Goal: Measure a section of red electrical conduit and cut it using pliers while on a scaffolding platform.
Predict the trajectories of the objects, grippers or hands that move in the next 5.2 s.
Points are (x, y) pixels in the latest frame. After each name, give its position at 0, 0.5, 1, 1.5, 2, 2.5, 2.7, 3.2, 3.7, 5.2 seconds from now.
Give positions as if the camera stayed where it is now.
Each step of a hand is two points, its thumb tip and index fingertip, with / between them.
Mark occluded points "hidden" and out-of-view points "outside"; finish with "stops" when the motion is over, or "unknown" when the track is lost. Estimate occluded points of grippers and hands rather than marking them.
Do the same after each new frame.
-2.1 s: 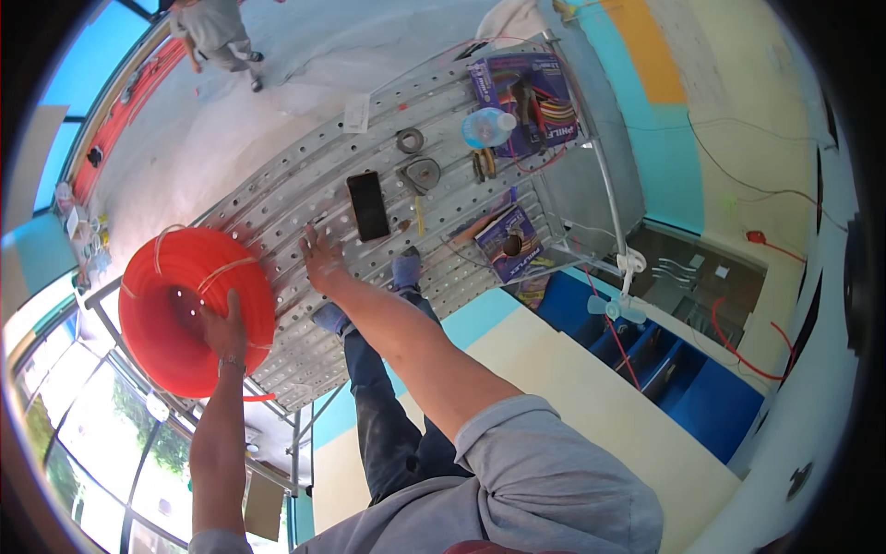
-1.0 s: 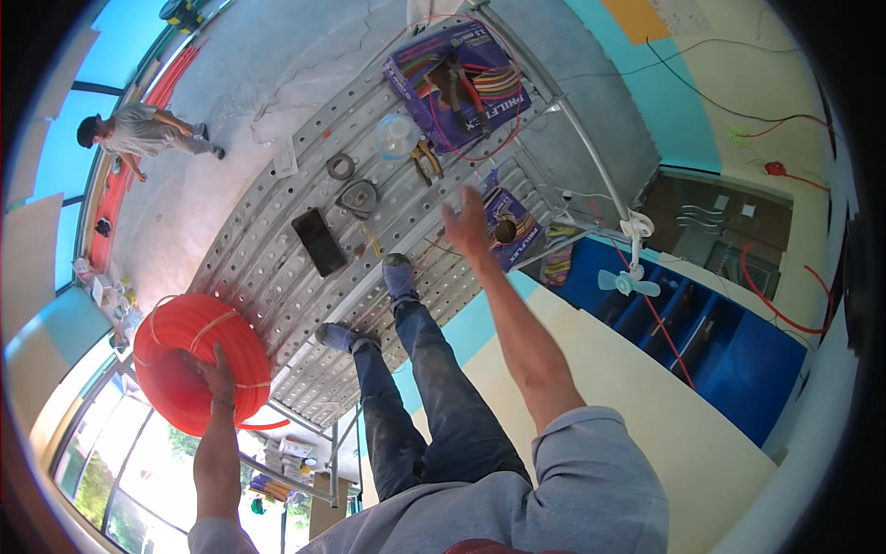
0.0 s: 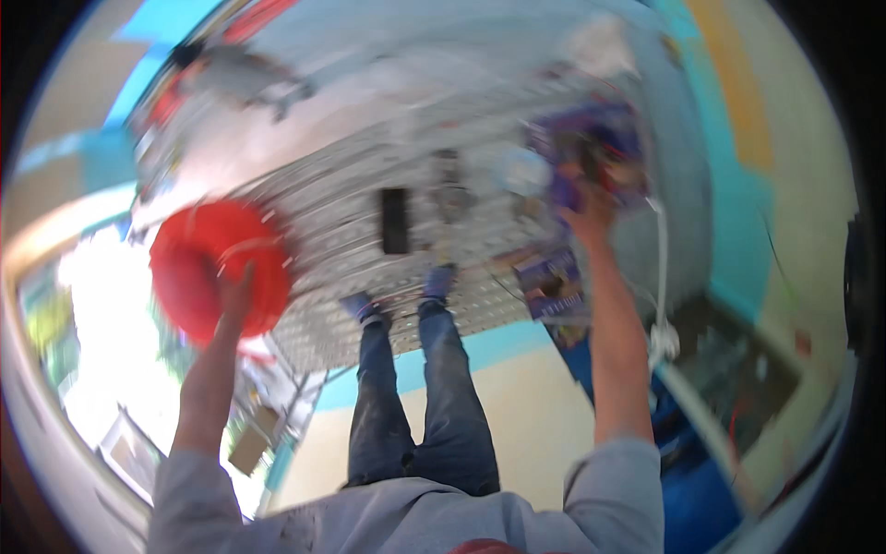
coil of red conduit: (219, 270) (230, 266) (229, 266) (231, 265) (237, 256) stops
left hand: (249, 264)/(230, 261) (280, 260)/(242, 262) (287, 254)/(255, 254) (250, 291)/(231, 276) (243, 286)/(241, 276) (250, 284)/(246, 273) (251, 282)/(248, 271) (252, 287)/(249, 278) (251, 286)/(247, 277) (253, 285)/(247, 269)
right hand: (565, 208)/(582, 181) (567, 282)/(581, 265) (269, 256)/(275, 215) (260, 235)/(266, 187) (263, 228)/(270, 181) (263, 228)/(266, 184) (267, 222)/(267, 179) (265, 229)/(266, 186) stops

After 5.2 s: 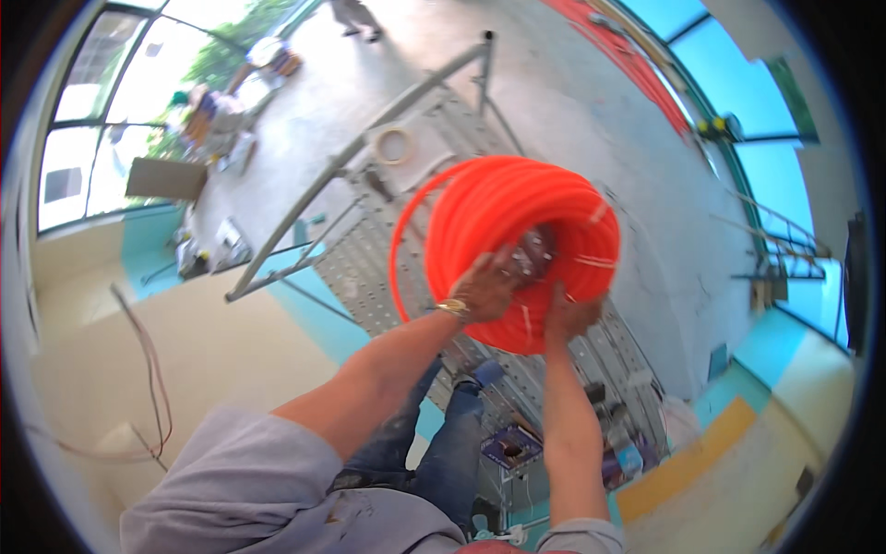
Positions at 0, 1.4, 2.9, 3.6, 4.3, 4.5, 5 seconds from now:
left hand: (508, 292)/(517, 270) (495, 287)/(495, 272) (508, 284)/(511, 269) (517, 292)/(518, 276) (513, 292)/(514, 277) (513, 291)/(514, 276) (515, 288)/(519, 270)

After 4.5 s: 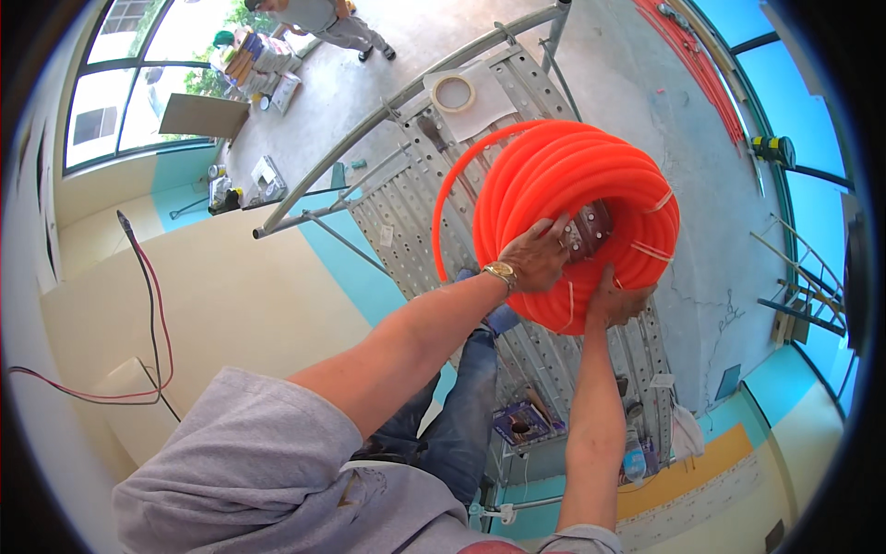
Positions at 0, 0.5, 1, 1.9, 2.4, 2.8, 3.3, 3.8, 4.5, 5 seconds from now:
coil of red conduit: (576, 224) (575, 224) (573, 276) (601, 269) (586, 260) (578, 210) (583, 251) (590, 245) (574, 384) (574, 384)
left hand: (559, 265)/(562, 249) (561, 262)/(567, 244) (564, 256)/(568, 238) (532, 203)/(533, 187) (546, 212)/(547, 194) (533, 164)/(544, 144) (579, 223)/(566, 185) (586, 224)/(561, 178) (589, 456)/(620, 461) (603, 443)/(626, 445)
right hand: (609, 264)/(657, 285) (609, 266)/(657, 285) (608, 253)/(657, 283) (601, 239)/(643, 251) (419, 431)/(422, 433) (372, 402)/(372, 401) (429, 409)/(426, 404) (450, 415)/(449, 410) (453, 419)/(453, 413) (430, 416)/(430, 410)

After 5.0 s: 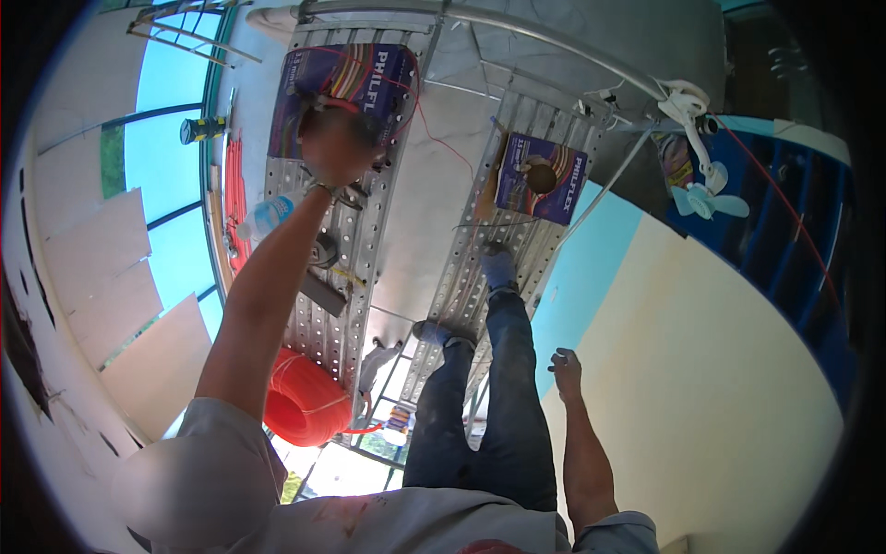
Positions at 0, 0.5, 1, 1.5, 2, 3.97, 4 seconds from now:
purple Philflex box of red wire: (343, 101) (330, 89) (345, 88) (349, 94) (342, 110) (343, 86) (340, 88)
purple Philflex box of black wire: (540, 179) (540, 179) (540, 179) (540, 179) (543, 178) (513, 248) (515, 247)
left hand: (380, 148)/(346, 118) (315, 105)/(320, 101) (382, 129)/(355, 107) (388, 129)/(351, 105) (385, 128)/(350, 100) (398, 129)/(357, 107) (397, 130)/(356, 108)
right hand: (554, 355)/(556, 347) (563, 376)/(565, 369) (540, 348)/(542, 343) (514, 260)/(520, 251) (520, 209)/(538, 184) (524, 251)/(527, 263) (526, 246)/(529, 258)

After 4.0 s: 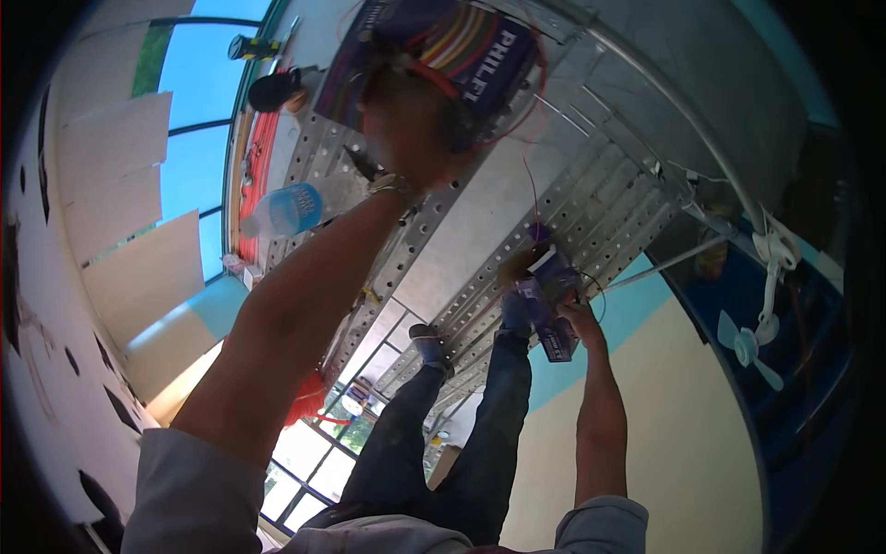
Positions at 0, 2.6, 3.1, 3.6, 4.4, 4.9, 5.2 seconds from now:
coil of red conduit: (306, 397) (306, 397) (306, 397) (262, 388) (287, 359) (273, 383) (262, 393)
purple Philflex box of red wire: (432, 69) (407, 100) stops
purple Philflex box of black wire: (548, 301) (484, 315) stops
left hand: (480, 144)/(440, 98) (424, 401)/(425, 394) (387, 425)/(388, 421) (300, 404)/(312, 398) (316, 412)/(323, 401) (292, 402)/(300, 408) (299, 396)/(307, 408)

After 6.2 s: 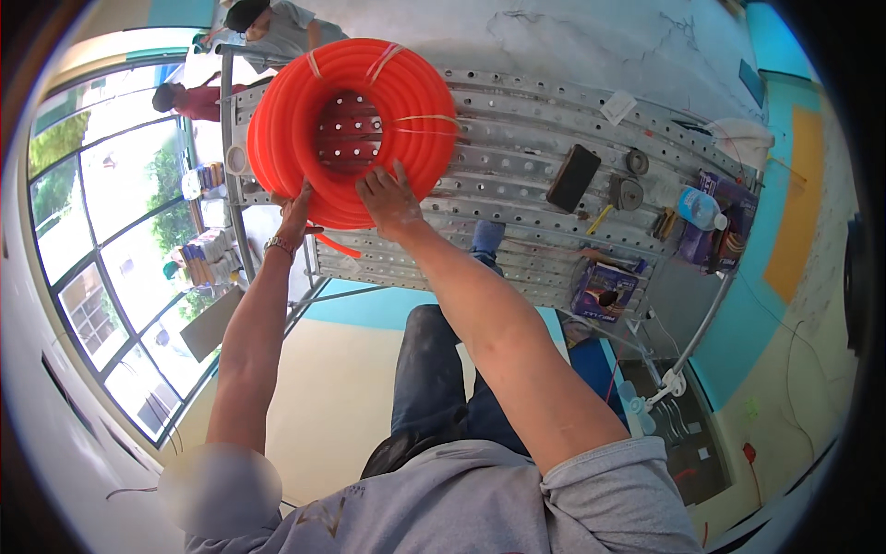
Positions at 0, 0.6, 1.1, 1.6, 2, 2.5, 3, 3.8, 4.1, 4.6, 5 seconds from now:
coil of red conduit: (352, 133) (338, 134) (339, 130) (362, 130) (361, 128) (367, 130) (356, 123) (339, 118) (338, 116) stops
left hand: (307, 178)/(298, 184) (298, 181)/(297, 178) (300, 175)/(302, 179) (319, 175)/(282, 184) (324, 174)/(285, 179) (323, 175)/(283, 181) (315, 166)/(285, 177) (303, 164)/(283, 170) (299, 163)/(293, 163) (305, 166)/(279, 168) (368, 184)/(359, 152)
right hand: (380, 209)/(361, 180) (362, 203)/(353, 179) (367, 208)/(353, 177) (381, 213)/(364, 177) (385, 208)/(365, 169) (383, 211)/(367, 171) (376, 205)/(360, 167) (349, 217)/(347, 178) (352, 224)/(344, 179) (383, 234)/(378, 202) (469, 289)/(478, 280)

